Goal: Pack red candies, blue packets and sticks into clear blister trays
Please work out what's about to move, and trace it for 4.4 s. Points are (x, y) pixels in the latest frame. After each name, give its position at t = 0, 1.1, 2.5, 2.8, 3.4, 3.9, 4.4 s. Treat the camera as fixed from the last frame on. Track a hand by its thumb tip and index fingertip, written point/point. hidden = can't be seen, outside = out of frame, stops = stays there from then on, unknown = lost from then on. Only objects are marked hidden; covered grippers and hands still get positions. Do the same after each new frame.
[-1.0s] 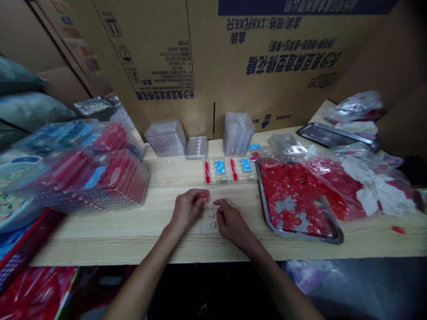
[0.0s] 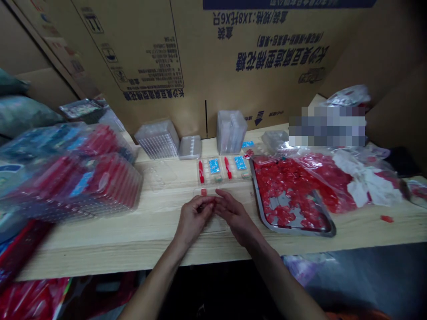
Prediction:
small red candy: hidden hidden (212, 206) (216, 211) (214, 213) (207, 209) (203, 212)
left hand: (214, 205)/(218, 200) (199, 201)/(200, 196) (214, 205)/(211, 197) (195, 206)/(198, 201) (203, 215)/(207, 204) (207, 208)/(206, 202) (204, 209)/(202, 203)
right hand: (215, 209)/(215, 192) (257, 196)/(252, 184) (213, 208)/(211, 206) (217, 209)/(213, 205) (215, 215)/(208, 203) (211, 213)/(207, 207) (207, 214)/(205, 215)

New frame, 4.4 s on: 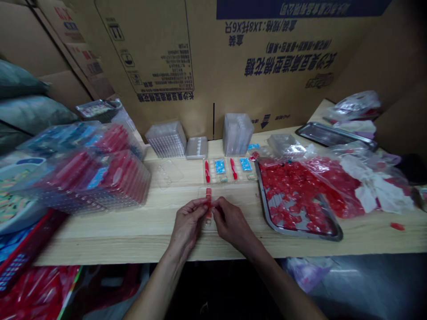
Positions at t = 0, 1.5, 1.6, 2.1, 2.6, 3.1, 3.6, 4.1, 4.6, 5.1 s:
small red candy: (209, 210) (211, 210) (211, 212) (211, 214) (207, 211) (208, 216) (209, 213) (212, 216) (211, 217) (209, 220)
left hand: (211, 206)/(208, 201) (214, 217)/(218, 210) (212, 216)/(219, 210) (210, 213)/(213, 207) (206, 207)/(206, 204) (202, 207)/(200, 204) (209, 225)/(216, 223) (209, 232)/(220, 226) (204, 239)/(219, 228) (206, 246)/(217, 234)
right hand: (213, 211)/(211, 212) (215, 217)/(215, 218) (217, 216)/(216, 217) (217, 214)/(216, 215) (216, 219)/(206, 214) (222, 222)/(205, 222) (251, 211)/(241, 205) (231, 226)/(220, 222) (230, 226)/(220, 220) (233, 252)/(220, 232)

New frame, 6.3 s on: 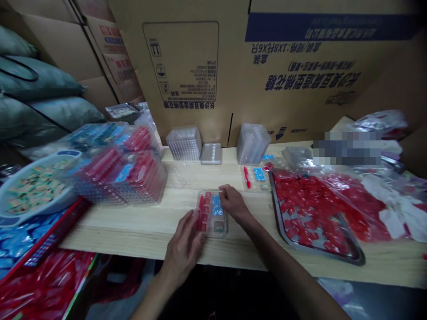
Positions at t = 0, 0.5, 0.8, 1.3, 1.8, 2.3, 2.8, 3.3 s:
clear blister tray with a row of candy pockets: (211, 212) (216, 211) (216, 209) (200, 205) (177, 213) (179, 209) (134, 165) (131, 168)
blister tray with red stick and blue packet: (213, 213) (217, 213) (217, 210) (201, 206) (177, 215) (179, 211) (134, 168) (130, 171)
left hand: (198, 234)/(199, 216) (230, 229)/(210, 203) (229, 231)/(210, 199) (189, 222)/(202, 218) (197, 225)/(180, 213) (180, 230)/(175, 212) (137, 176)/(131, 166) (170, 187)/(169, 171)
right hand: (221, 195)/(219, 190) (230, 197)/(228, 190) (231, 196)/(230, 191) (218, 207)/(212, 189) (205, 220)/(200, 224) (219, 205)/(214, 206) (220, 203)/(216, 204) (244, 190)/(241, 181)

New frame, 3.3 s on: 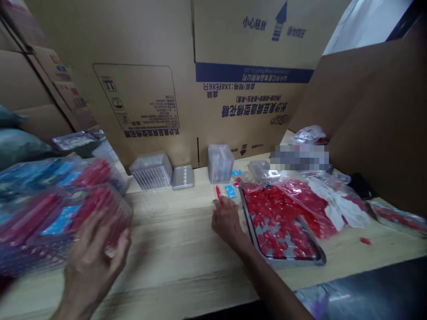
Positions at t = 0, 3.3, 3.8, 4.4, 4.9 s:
blister tray with red stick and blue packet: (228, 194) (189, 209) stops
left hand: (126, 235)/(124, 215) (42, 229)/(39, 217) (45, 228)/(33, 215) (165, 234)/(168, 225) (209, 239)/(208, 233)

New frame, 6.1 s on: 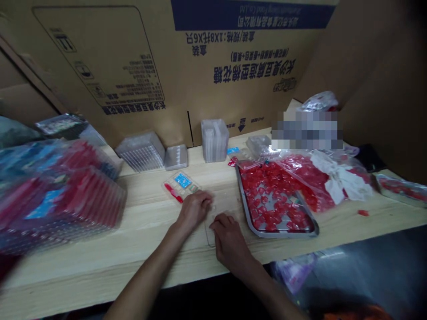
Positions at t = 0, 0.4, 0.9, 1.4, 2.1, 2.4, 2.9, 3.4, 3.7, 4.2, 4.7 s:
clear blister tray with a row of candy pockets: (222, 221) (220, 219) (212, 223) (205, 225) stops
left hand: (208, 201)/(213, 202) (210, 202)/(215, 206) (202, 206)/(205, 204) (199, 207)/(197, 203) (197, 214)/(205, 212) (197, 215)/(202, 217) (204, 217)/(206, 211) (189, 220)/(192, 218) (196, 219)/(203, 216) (199, 225)/(202, 225) (192, 230)/(198, 229)
right hand: (220, 237)/(209, 231) (225, 227)/(215, 220) (257, 198)/(251, 194) (253, 196)/(248, 187) (214, 220)/(209, 219) (212, 221)/(206, 219) (208, 223)/(202, 212) (256, 206)/(251, 200) (253, 204)/(249, 200) (215, 217)/(211, 213) (208, 219)/(205, 219)

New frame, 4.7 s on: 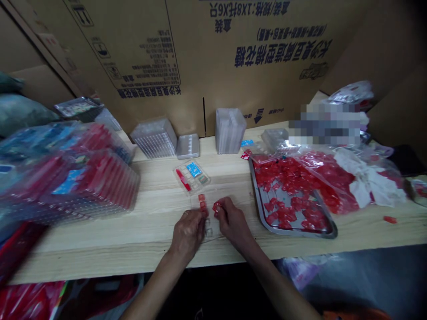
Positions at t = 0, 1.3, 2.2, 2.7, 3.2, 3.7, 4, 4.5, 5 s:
small red candy: (216, 207) (206, 213) (209, 214) (209, 218) (217, 212) (215, 215) (211, 213) (212, 218) (211, 221)
left hand: (203, 217)/(209, 217) (203, 215)/(202, 205) (210, 218)/(213, 209) (210, 221)/(212, 213) (207, 220)/(212, 216) (210, 220)/(213, 209) (212, 215)/(212, 209) (213, 232)/(219, 227) (212, 239)/(221, 231)
right hand: (220, 209)/(217, 209) (217, 214)/(213, 211) (213, 219)/(215, 219) (216, 219)/(214, 218) (223, 211)/(216, 209) (221, 214)/(214, 211) (216, 217)/(210, 211) (216, 219)/(210, 215) (216, 219)/(211, 218)

